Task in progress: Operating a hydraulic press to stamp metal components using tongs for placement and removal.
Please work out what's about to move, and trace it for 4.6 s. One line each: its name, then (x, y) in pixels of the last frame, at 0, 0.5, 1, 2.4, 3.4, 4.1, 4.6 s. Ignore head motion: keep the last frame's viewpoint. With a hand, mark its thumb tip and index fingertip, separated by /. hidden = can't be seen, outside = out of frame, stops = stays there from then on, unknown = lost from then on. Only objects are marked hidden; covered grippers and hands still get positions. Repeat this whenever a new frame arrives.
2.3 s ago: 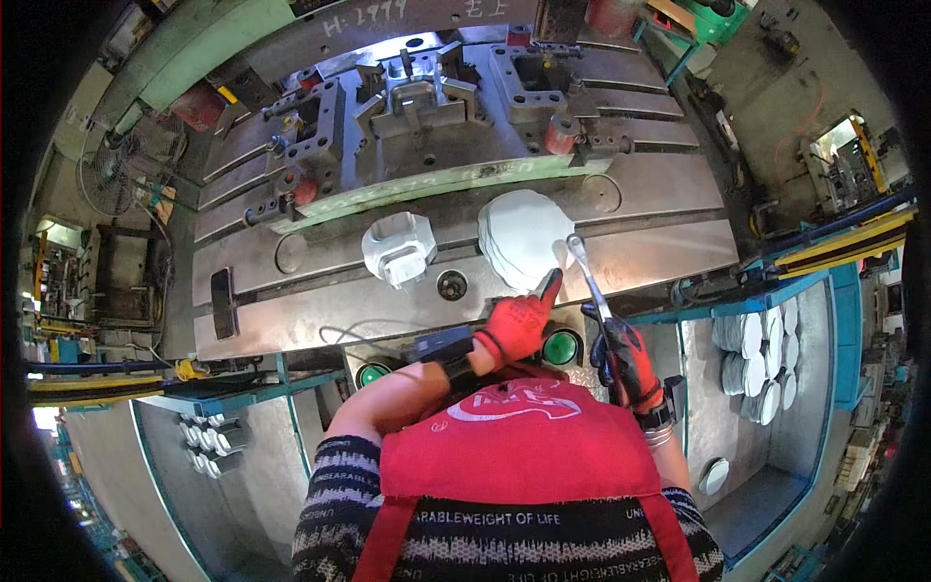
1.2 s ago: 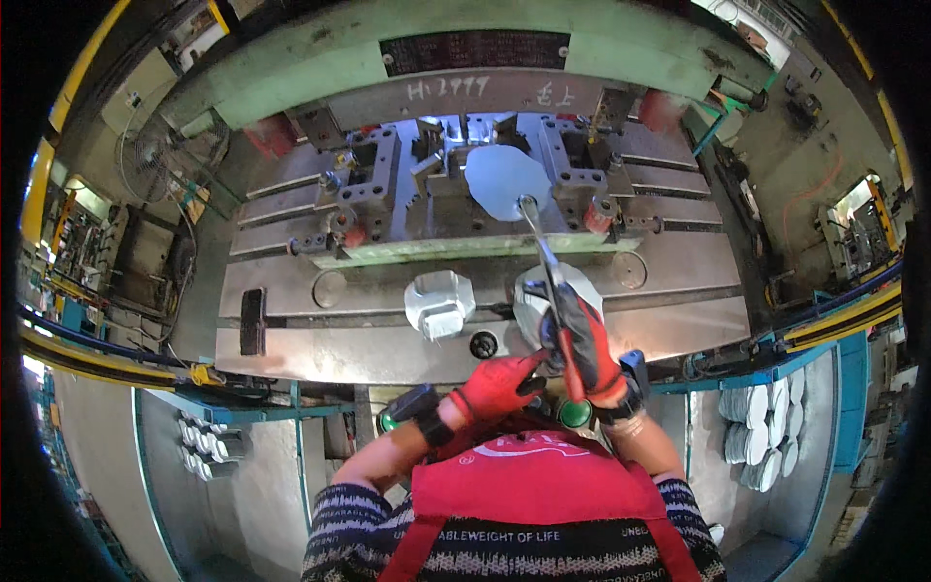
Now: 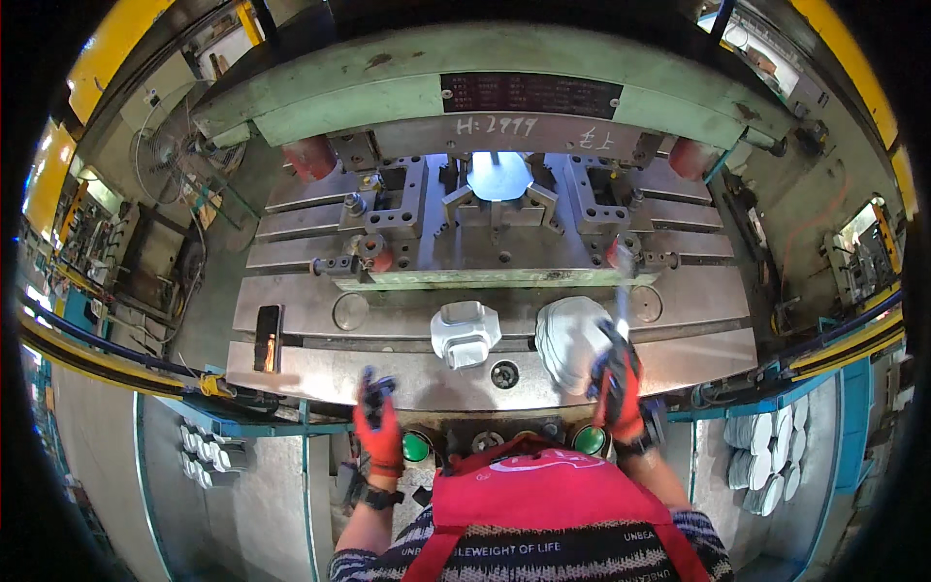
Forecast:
long metal pickup tongs: (621, 310) (622, 385) (620, 427) hidden hidden (649, 441) (684, 413)
silver sheet metal blank: (499, 176) (499, 176) (499, 176) (505, 187) (480, 186) (476, 329) (475, 322)
left hand: (388, 397)/(369, 373) (406, 447)/(397, 437) (413, 446)/(396, 433) (495, 176)/(491, 150) (469, 185)/(445, 159) (469, 322)/(468, 294) (471, 342)/(470, 305)
right hand: (605, 362)/(604, 334) (598, 440)/(607, 436) (595, 440)/(610, 435) (595, 449)/(603, 442) (600, 442)/(610, 439) (636, 453)/(635, 450) (674, 435)/(663, 439)

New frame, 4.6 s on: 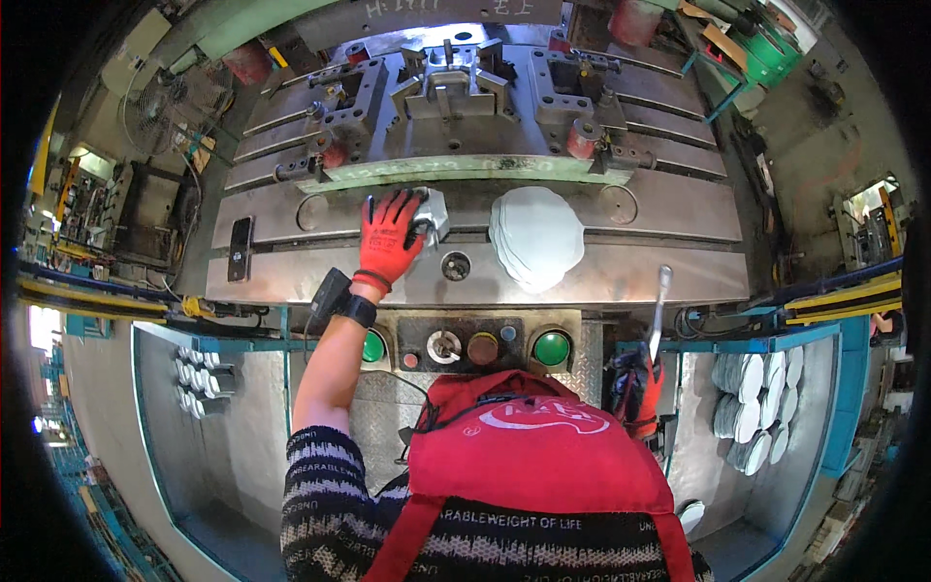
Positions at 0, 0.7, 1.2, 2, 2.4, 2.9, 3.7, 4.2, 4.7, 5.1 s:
long metal pickup tongs: (656, 329) (607, 285) (576, 308) (567, 293) (533, 202) (483, 121) (569, 191) hidden hidden hidden
silver sheet metal blank: (540, 236) (540, 236) (540, 236) (543, 214) (500, 118) (454, 69) (448, 76) stops
left hand: (421, 238)/(418, 200) (551, 296)/(570, 274) (502, 326)/(517, 294) (497, 309)/(509, 270) (479, 303)/(486, 263) (445, 300)/(445, 265) (348, 295)/(332, 271) (372, 361)/(366, 354) stops
right hand: (644, 353)/(632, 356) (613, 313)/(596, 300) (580, 340)/(570, 326) (578, 336)/(562, 322) (555, 246)/(532, 235) (503, 136)/(483, 133) (567, 227)/(559, 206) (566, 365)/(578, 361) stops

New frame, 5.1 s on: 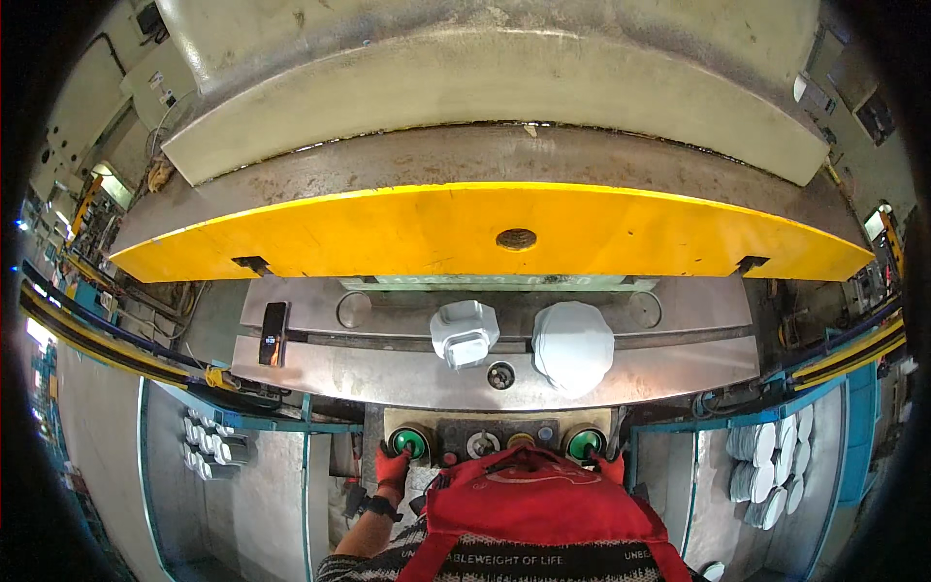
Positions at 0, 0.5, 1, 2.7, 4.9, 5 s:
silver sheet metal blank: (496, 186) (496, 186) (509, 190) (466, 332) stops
silver sheet metal blank: (575, 345) (575, 345) (575, 345) (575, 345) (503, 181) (498, 181)
left hand: (406, 449)/(391, 440) (364, 372)/(353, 369) (500, 196)/(496, 173) (538, 419)/(556, 383) (469, 400)/(472, 369) (468, 402)/(470, 371)
right hand: (588, 454)/(602, 447) (590, 453)/(606, 442) (590, 457)/(607, 447) (598, 446)/(596, 430) (550, 257)/(533, 254) (544, 252)/(526, 251)

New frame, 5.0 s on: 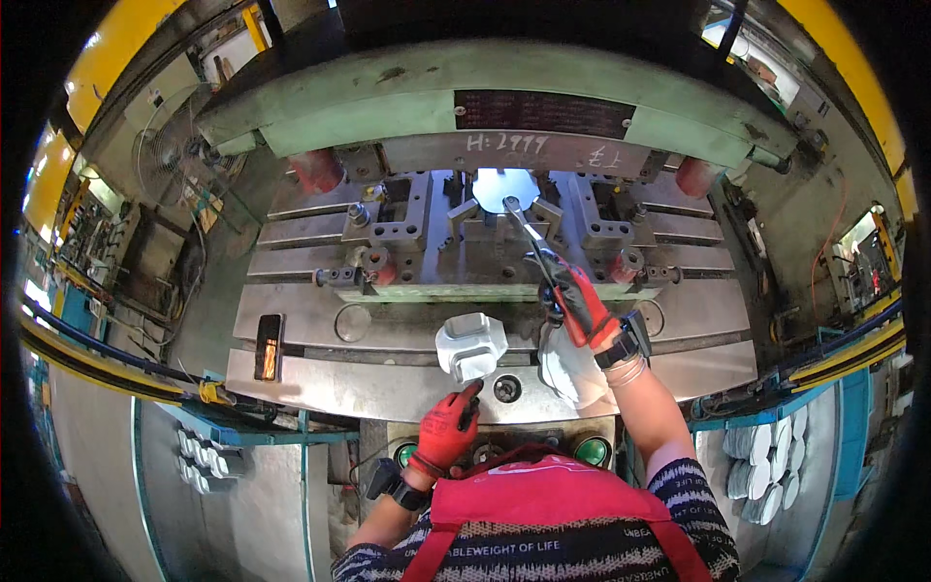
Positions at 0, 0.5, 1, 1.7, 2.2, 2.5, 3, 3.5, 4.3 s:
long metal pickup tongs: (540, 252) (571, 279) hidden hidden hidden hidden hidden hidden (673, 438)
silver sheet metal blank: (505, 189) (502, 189) (502, 189) (502, 189) (502, 189) (502, 189) (507, 199) (515, 194) (470, 343)
left hand: (476, 416)/(477, 385) (437, 410)/(433, 384) (399, 459)/(389, 452) (428, 444)/(396, 444) (433, 451)/(400, 448) (377, 436)/(359, 433) (496, 203)/(498, 174) (496, 207)/(501, 181) (503, 376)/(520, 338)
right hand: (554, 265)/(535, 263) (577, 309)/(562, 297) (617, 454)/(634, 448) (535, 396)/(551, 375) (544, 403)/(562, 379) (577, 432)/(599, 413) (593, 462)/(604, 455) (596, 476)/(610, 457) (667, 458)/(665, 445)

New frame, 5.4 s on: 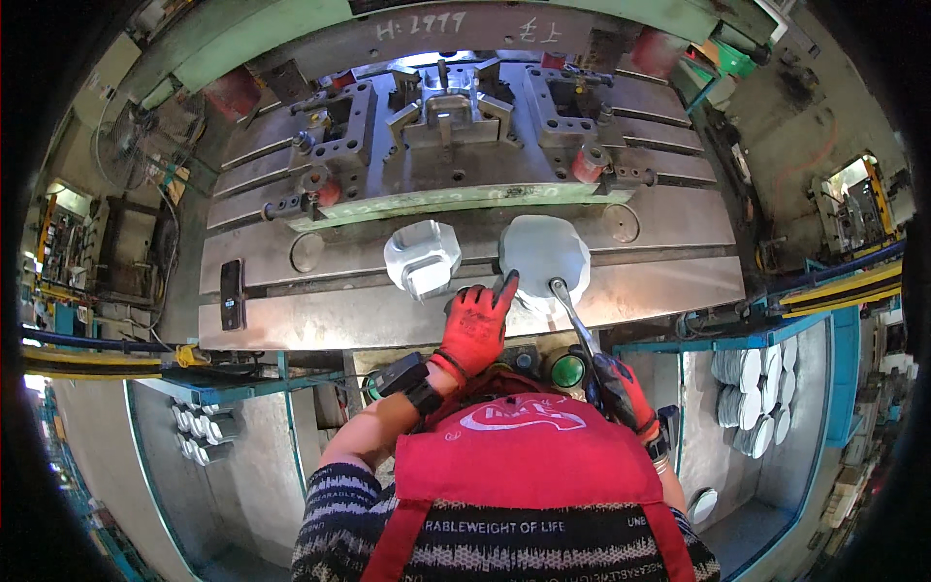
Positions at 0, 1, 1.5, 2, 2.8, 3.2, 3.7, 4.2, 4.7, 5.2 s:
long metal pickup tongs: (583, 336) (508, 169) (481, 148) (617, 252) hidden hidden hidden hidden hidden hidden
silver sheet metal blank: (545, 256) (465, 99) (443, 90) (439, 89) (439, 89) (439, 89) (439, 89) (439, 89) (458, 106) (426, 183)
left hand: (501, 323)/(511, 283) (454, 337)/(457, 298) (445, 338)/(445, 301) (343, 351)/(320, 331) (404, 374)/(375, 377) (405, 373)/(377, 376) (407, 376)/(377, 378) (331, 231)/(315, 201) (448, 102)/(444, 83) (406, 199)/(407, 166)
right hand: (600, 359)/(579, 358) (529, 197)/(505, 190) (502, 163)/(482, 161) (603, 304)/(610, 269) (489, 281)/(494, 262) (483, 282)/(487, 264) (499, 292)/(504, 275) (575, 368)/(583, 356) (576, 376)/(581, 366) (585, 381)/(588, 373)

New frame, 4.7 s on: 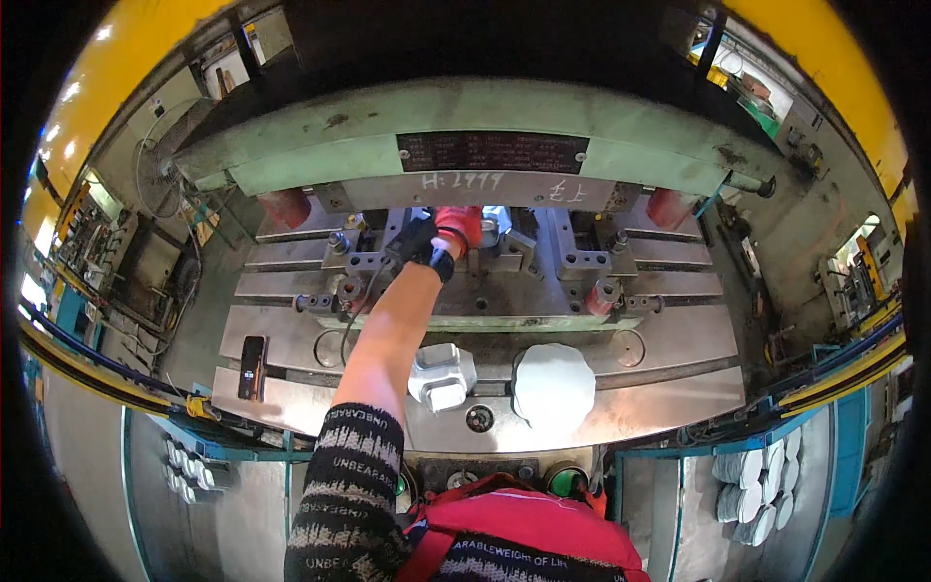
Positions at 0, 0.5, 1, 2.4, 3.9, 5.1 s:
long metal pickup tongs: hidden hidden (633, 479) (552, 342) hidden hidden
silver sheet metal blank: (490, 224) (454, 301) (453, 364) (445, 367) stops
silver sheet metal blank: (554, 388) (554, 388) (554, 388) (506, 252) (483, 209) hidden
left hand: (481, 219)/(479, 199) (436, 315)/(439, 285) (444, 378)/(451, 345) (492, 450)/(498, 412) (385, 481)/(370, 474) (411, 470)/(381, 467)
right hand: (577, 481)/(582, 472) (586, 486)/(589, 479) (618, 494)/(624, 486) (570, 377)/(550, 363) (599, 474)/(611, 468) (497, 398)/(507, 384)

